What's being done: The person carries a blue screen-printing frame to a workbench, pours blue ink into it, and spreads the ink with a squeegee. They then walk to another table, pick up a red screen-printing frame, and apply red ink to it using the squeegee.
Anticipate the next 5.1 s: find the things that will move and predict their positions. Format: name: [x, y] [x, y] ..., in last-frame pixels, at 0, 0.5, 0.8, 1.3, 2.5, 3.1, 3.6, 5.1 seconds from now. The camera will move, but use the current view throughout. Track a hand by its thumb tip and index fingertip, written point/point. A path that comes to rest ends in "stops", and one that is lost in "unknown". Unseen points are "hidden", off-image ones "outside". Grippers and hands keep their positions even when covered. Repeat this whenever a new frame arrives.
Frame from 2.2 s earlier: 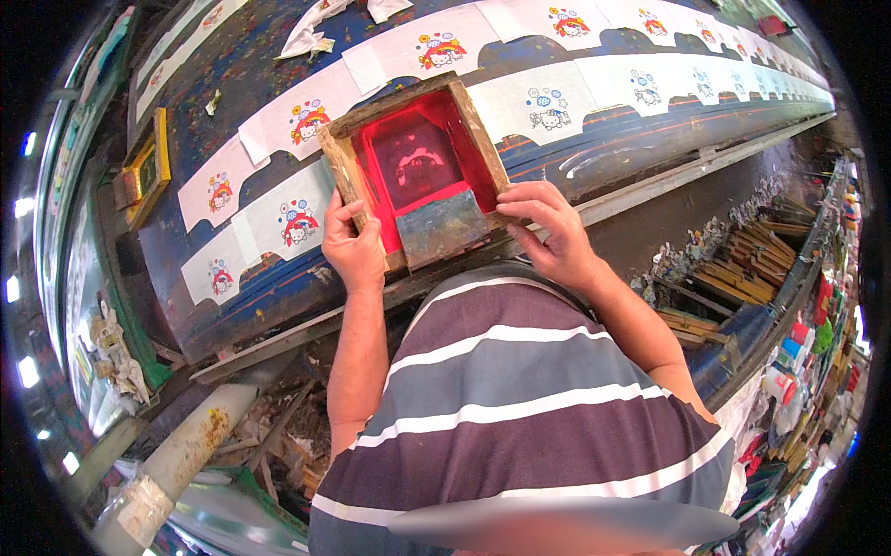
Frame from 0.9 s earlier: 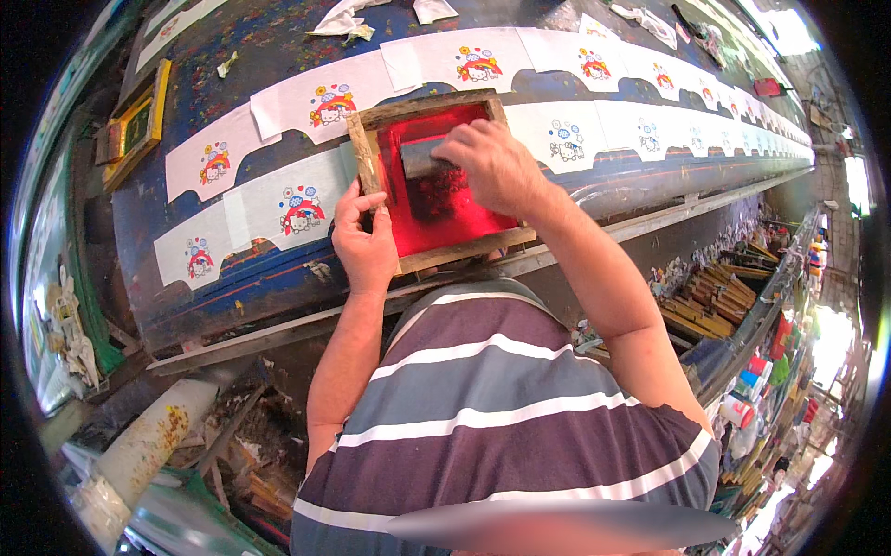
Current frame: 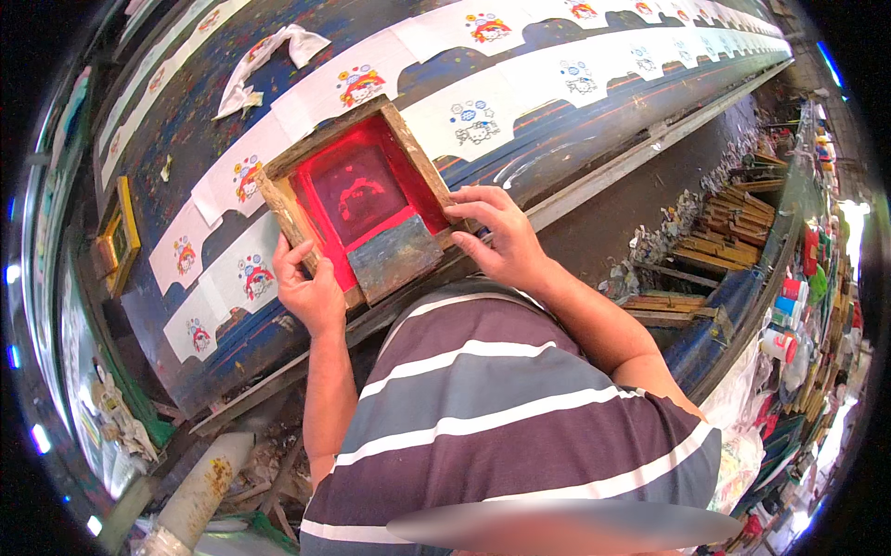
wooden screen-printing frame with red ink: [359, 203] [475, 134] [489, 129] [491, 127] [481, 136] [481, 133] [501, 117] [598, 83]
flat gray squeegee: [394, 259] [394, 259] [394, 259] [394, 259] [458, 92] [506, 186] [528, 182] [528, 182]
left hand: [323, 258]/[311, 241] [417, 193]/[413, 179] [422, 188]/[416, 175] [420, 191]/[414, 178] [432, 186]/[433, 175] [433, 186]/[435, 176] [439, 184]/[441, 177] [516, 130]/[516, 118]
right hand: [457, 237]/[452, 212] [562, 184]/[557, 160] [575, 186]/[567, 163] [577, 184]/[568, 163] [484, 89]/[457, 83] [534, 199]/[509, 188] [579, 171]/[572, 148] [644, 134]/[647, 118]

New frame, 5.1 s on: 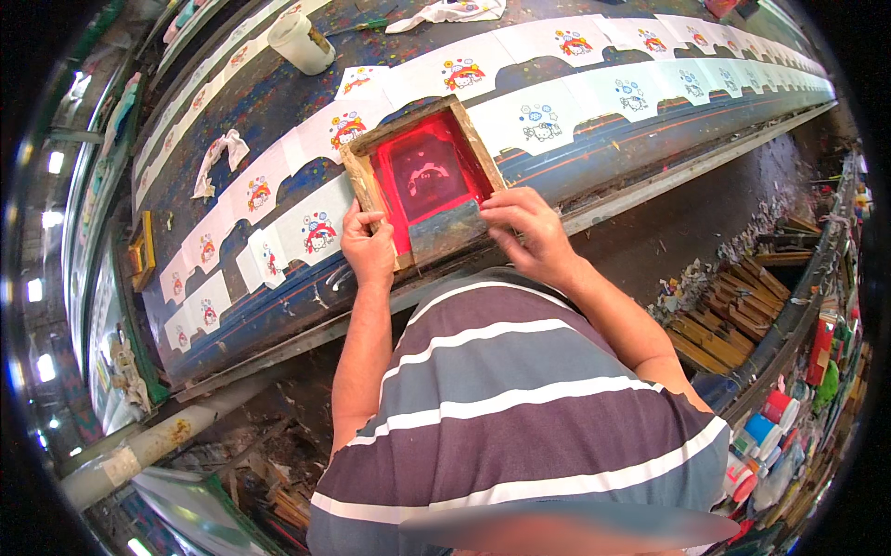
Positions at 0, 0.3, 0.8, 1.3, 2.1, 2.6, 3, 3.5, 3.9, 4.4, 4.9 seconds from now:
flat gray squeegee: [447, 232] [439, 232] [410, 141] [437, 216] [449, 230] stops
white fabric piece with cartoon print: [263, 257] [263, 257] [263, 257] [263, 257] [263, 257] [282, 249] [281, 248] [276, 249] [245, 263] [252, 270] [251, 273]
left hand: [385, 223]/[380, 213] [387, 223]/[384, 217] [381, 220]/[372, 201] [383, 222]/[373, 205] [249, 276]/[249, 278] [262, 261]/[255, 255] [262, 257]/[257, 253] [258, 256]/[255, 256] [221, 261]/[211, 251] [221, 274]/[208, 260] [227, 274]/[214, 263]
right hand: [492, 234]/[487, 217] [463, 243]/[448, 231] [437, 137]/[412, 131] [461, 228]/[440, 218] [454, 243]/[439, 234] [386, 295]/[369, 291] [380, 301]/[366, 297] [380, 298]/[365, 293] [379, 287]/[365, 283] [372, 282]/[358, 277] [394, 300]/[379, 294]

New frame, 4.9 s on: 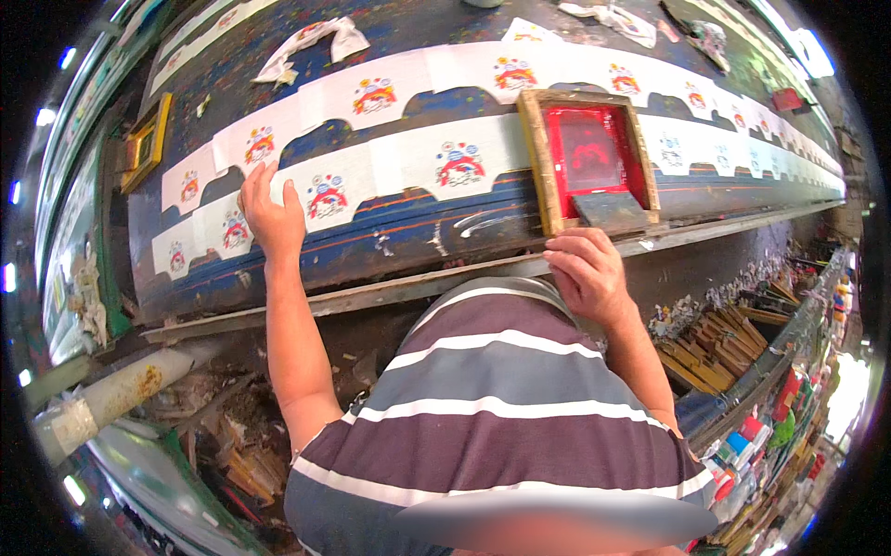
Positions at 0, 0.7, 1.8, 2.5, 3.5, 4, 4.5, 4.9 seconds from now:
wooden screen-printing frame with red ink: [589, 161] [588, 160] [590, 159] [665, 160] stops
flat gray squeegee: [610, 211] [610, 211] [610, 211] [610, 211] [625, 210] [615, 147] [605, 179] [595, 213]
left hand: [285, 184]/[274, 164] [519, 176]/[508, 147] [529, 188]/[535, 175] [612, 182]/[619, 173] [614, 174]/[617, 165] [622, 175]/[627, 171] [626, 177]/[632, 173] [625, 174]/[630, 162]
right hand: [554, 264]/[550, 254] [672, 242]/[679, 230] [641, 230]/[641, 201] [697, 222]/[698, 199] [687, 224]/[684, 204] [687, 151]/[675, 139] [685, 188]/[676, 171] [687, 228]/[683, 208]

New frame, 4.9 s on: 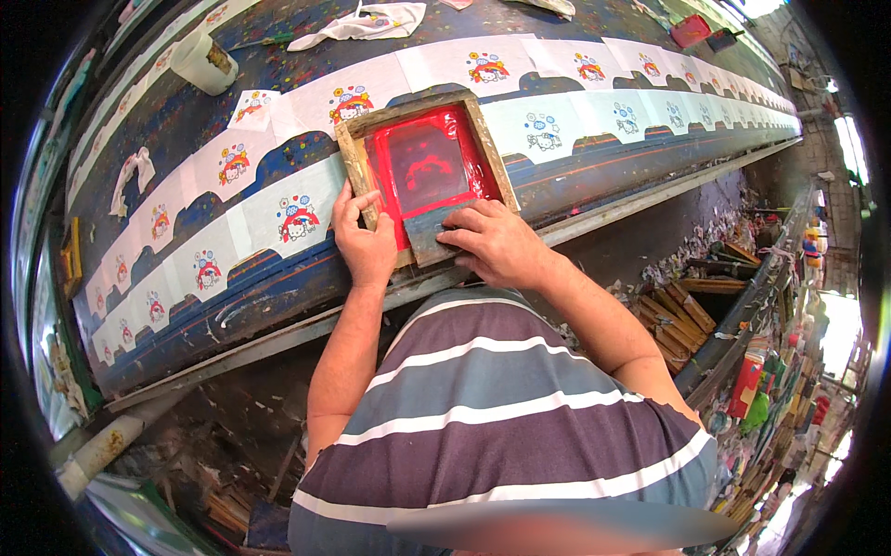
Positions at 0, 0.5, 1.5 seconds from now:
wooden screen-printing frame with red ink: [427, 175] [439, 166] [540, 142]
flat gray squeegee: [439, 234] [440, 216] [440, 216]
left hand: [379, 213]/[377, 198] [386, 209]/[386, 202] [470, 173]/[469, 163]
right hand: [466, 260]/[447, 239] [529, 234]/[524, 206] [610, 205]/[611, 186]

